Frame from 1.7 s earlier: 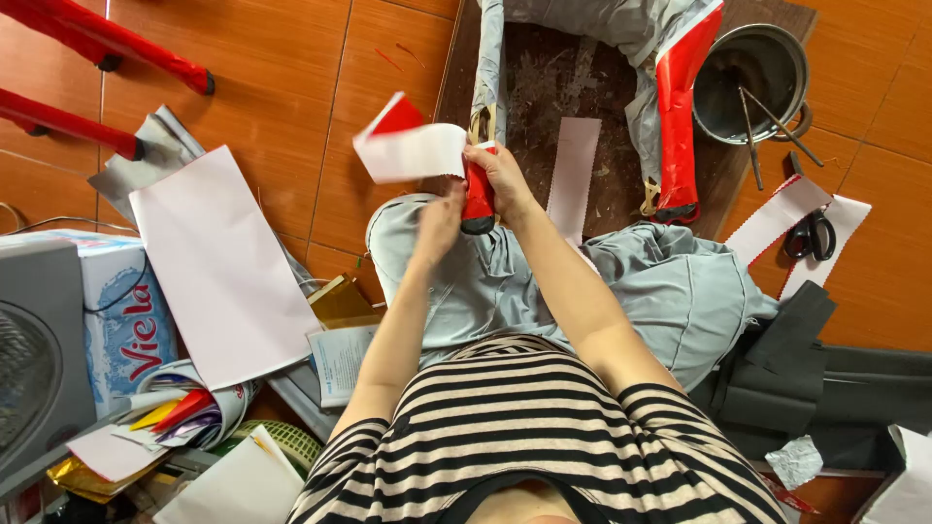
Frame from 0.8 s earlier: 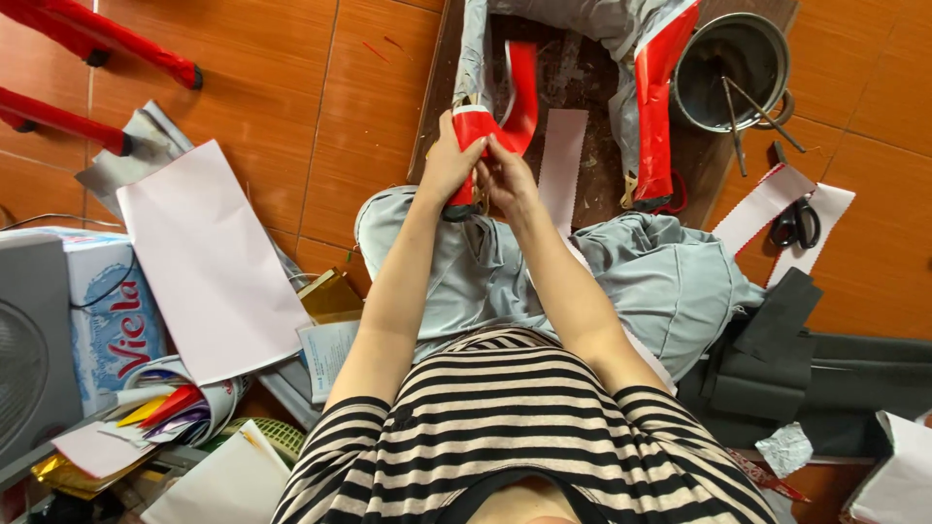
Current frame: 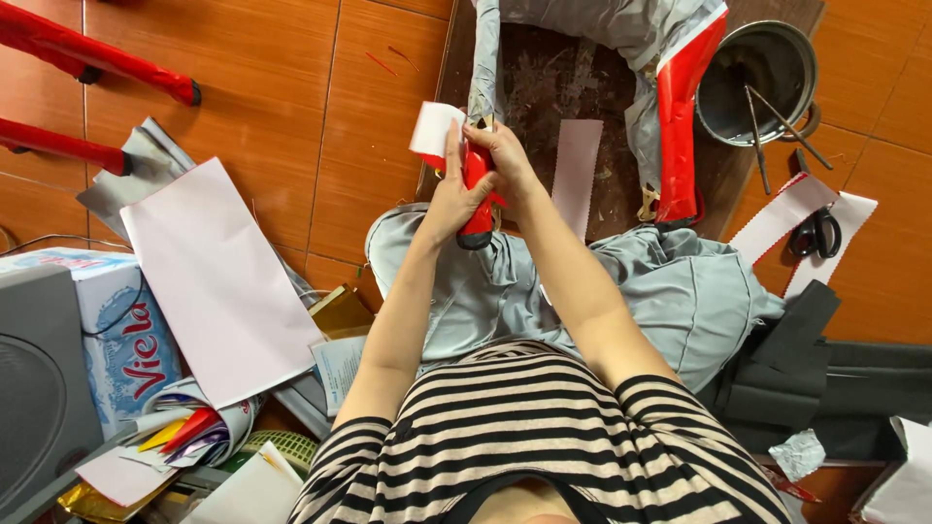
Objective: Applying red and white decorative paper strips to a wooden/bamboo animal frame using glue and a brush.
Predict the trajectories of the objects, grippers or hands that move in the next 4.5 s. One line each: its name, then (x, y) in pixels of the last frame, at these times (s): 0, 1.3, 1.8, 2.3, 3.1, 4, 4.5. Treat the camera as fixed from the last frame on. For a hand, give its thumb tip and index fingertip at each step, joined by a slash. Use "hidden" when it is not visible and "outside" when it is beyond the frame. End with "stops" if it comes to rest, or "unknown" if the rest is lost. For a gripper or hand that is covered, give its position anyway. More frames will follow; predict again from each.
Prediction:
bamboo animal frame covered in grey paper: (604, 20) (607, 10) (608, 10) outside (596, 2) (484, 2) (501, 5)
red and white paper strip: (444, 134) (456, 105) (471, 0) (515, 57) (467, 58) (408, 45) (424, 41)
glue brush: (757, 140) (757, 140) (757, 140) (757, 140) (757, 140) (651, 102) (585, 102)
left hand: (493, 177)/(453, 125) (504, 156)/(470, 86) (484, 24)/outside (491, 83)/(466, 53) (466, 58)/(419, 6) (417, 43)/(420, 48) (431, 48)/(432, 22)
right hand: (468, 124)/(464, 114) (474, 79)/(467, 91) (472, 90)/(484, 74) (501, 86)/(494, 107) (484, 46)/(461, 55) (701, 117)/(696, 91) (647, 142)/(636, 145)

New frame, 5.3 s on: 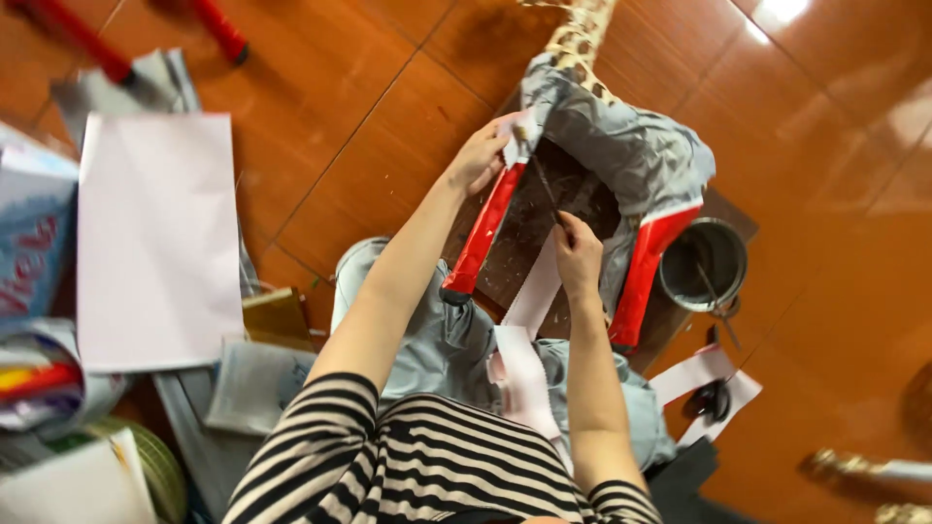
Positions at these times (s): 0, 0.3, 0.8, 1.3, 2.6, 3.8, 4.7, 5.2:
bamboo animal frame covered in grey paper: (623, 146) (642, 141) (586, 135) (582, 133) (621, 143) (584, 123) (566, 136) (566, 136)
red and white paper strip: (514, 143) (524, 138) (508, 128) (520, 139) (522, 163) (556, 214) stops
glue brush: (543, 182) (572, 175) (679, 274) (691, 312) stops
black paper piece: (684, 469) (684, 469) (684, 469) (684, 469) (684, 469) (684, 469) (719, 431) (510, 317)
left hand: (512, 130)/(526, 115) (515, 157)/(533, 112) (511, 139)/(515, 123) (520, 129)/(517, 145) (443, 218)/(432, 195) (516, 243)/(516, 224) (465, 307)/(468, 314) (473, 295)/(480, 311)
right hand: (560, 226)/(566, 212) (580, 215)/(580, 205) (678, 287)/(689, 281) (500, 150)/(498, 159) (543, 138)/(516, 137) (664, 412)/(658, 416) (672, 427)/(676, 437) (485, 372)/(487, 361)

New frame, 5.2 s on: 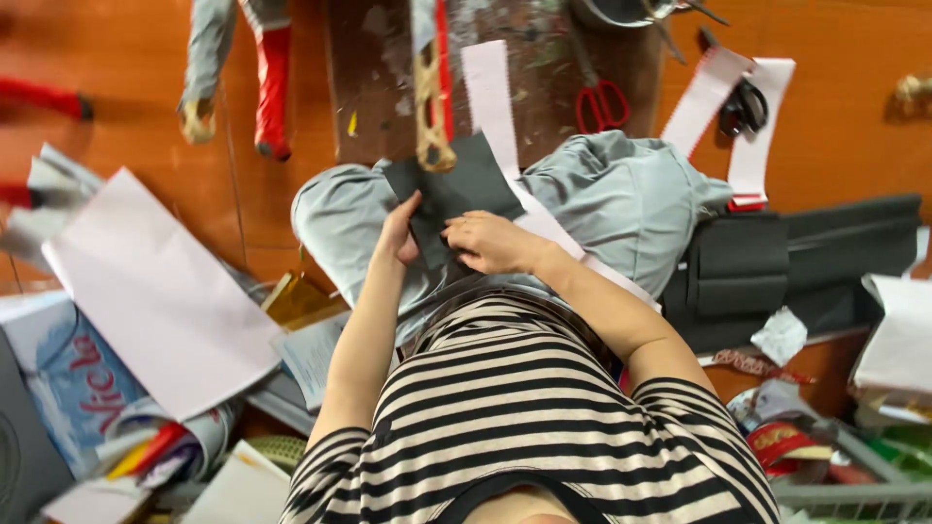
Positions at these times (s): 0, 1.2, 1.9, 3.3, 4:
bamboo animal frame covered in grey paper: (269, 15) (269, 15) (219, 17) (166, 2) outside
black paper piece: (454, 189) (406, 136) (417, 135) (410, 152) (425, 160)
left hand: (420, 191)/(438, 198) (410, 168)/(406, 146) (422, 125)/(409, 119) (395, 121)/(401, 101) (404, 120)/(435, 104)
right hand: (461, 260)/(455, 250) (435, 140)/(444, 133) (430, 122)/(440, 112) (402, 132)/(423, 96) (369, 81)/(382, 18)

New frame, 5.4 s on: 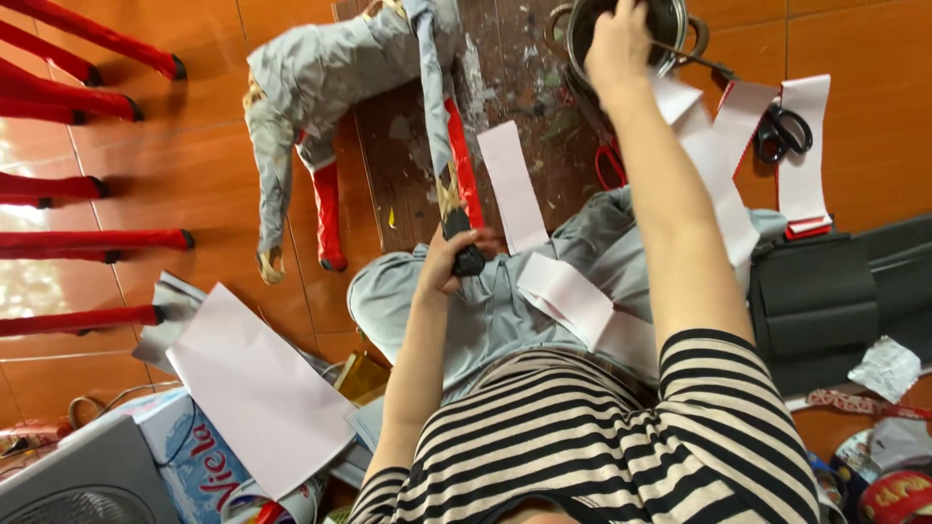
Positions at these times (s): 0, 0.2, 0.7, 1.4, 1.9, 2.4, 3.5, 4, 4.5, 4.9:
bamboo animal frame covered in grey paper: (349, 61) (350, 58) (311, 132) (309, 161) (309, 161) (307, 166) (311, 143) stops
black paper piece: (463, 245) (462, 250) (435, 264) (436, 301) stops
red and white paper strip: (706, 167) (706, 213) (614, 227) (549, 224) (548, 215) (543, 211) (423, 230) (478, 140) (493, 197) (527, 225)
left hand: (471, 235)/(465, 206) (477, 231)/(469, 202) (431, 200)/(470, 210) (431, 232)/(436, 236) (443, 225)/(450, 231) (475, 232)/(458, 212) (423, 241)/(372, 230) (520, 178)/(518, 163) (471, 216)/(451, 194) (470, 221)/(443, 195)
right hand: (605, 36)/(607, 28) (581, 60)/(581, 40) (490, 199)/(467, 190) (493, 245)/(488, 267) (490, 219)/(487, 217) (489, 217)/(485, 218) (445, 222)/(441, 204) (456, 210)/(467, 193) (484, 200)/(486, 209) (476, 202)/(469, 200)

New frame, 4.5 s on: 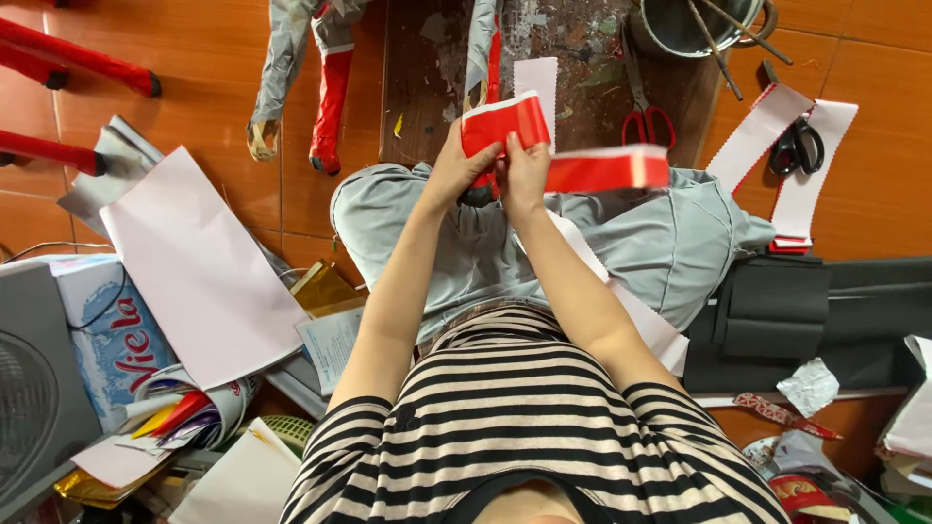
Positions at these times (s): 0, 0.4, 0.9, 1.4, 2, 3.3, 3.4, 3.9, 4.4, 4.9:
bamboo animal frame covered in grey paper: (332, 15) (329, 10) outside outside outside outside outside outside outside outside
red and white paper strip: (524, 128) (554, 167) (469, 123) (408, 108) (403, 53) (454, 98) (436, 55) (557, 55) (463, 73) outside
left hand: (498, 143)/(479, 114) (493, 149)/(470, 113) (510, 175)/(461, 110) (369, 90)/(296, 66) (413, 47)/(406, 38) (483, 114)/(415, 62) (442, 58)/(382, 17) (497, 92)/(464, 54) (507, 137)/(481, 64) (538, 26)/outside
right hand: (512, 130)/(513, 140) (509, 127)/(499, 124) (480, 96)/(466, 114) (475, 99)/(466, 112) (465, 114)/(502, 77) (479, 93)/(476, 97) (481, 94)/(475, 90) (512, 91)/(508, 99) (476, 56)/(472, 62) (500, 62)/(498, 56)

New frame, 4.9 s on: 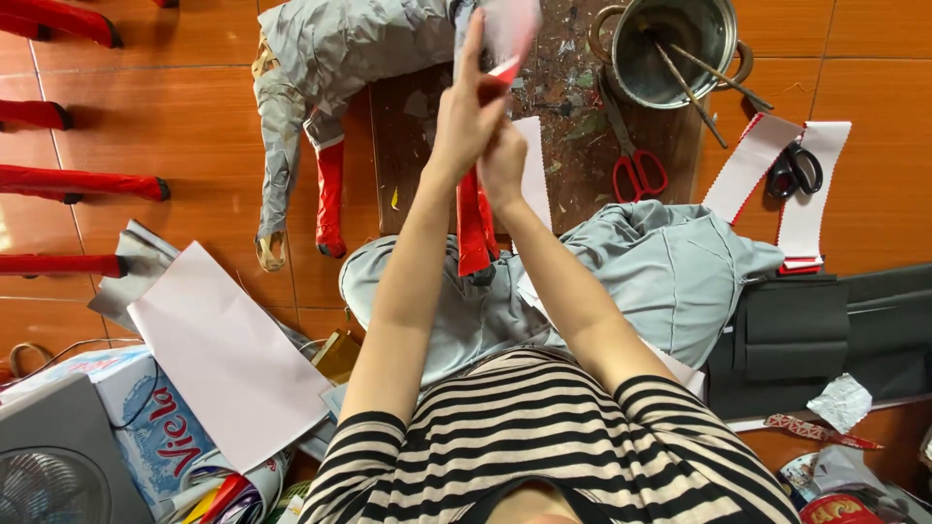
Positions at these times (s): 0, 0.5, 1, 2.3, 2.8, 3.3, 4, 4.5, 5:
bamboo animal frame covered in grey paper: (371, 36) (372, 31) (368, 46) (372, 70) (364, 65) (366, 68) (352, 62) (368, 65) (449, 68)
glue brush: (690, 95) (690, 95) (690, 95) (498, 144) (646, 97) (692, 105) (692, 105) (692, 105) hidden
red and white paper strip: (502, 51) (478, 107) (456, 63) (458, 97) (458, 89) (491, 104) (463, 122) (467, 136) (558, 132)
left hand: (503, 90)/(461, 20) (478, 132)/(456, 94) (460, 86)/(411, 39) (457, 118)/(455, 69) (460, 107)/(453, 57) (435, 77)/(447, 56) (485, 135)/(438, 90) (260, 278)/(253, 265) (351, 219)/(369, 210)
right hand: (477, 122)/(475, 117) (485, 108)/(477, 103) (479, 86)/(472, 71) (530, 170)/(517, 152) (636, 132)/(622, 125) (484, 112)/(480, 112) (450, 87)/(460, 89) (489, 107)/(457, 118) (594, 202)/(598, 181)

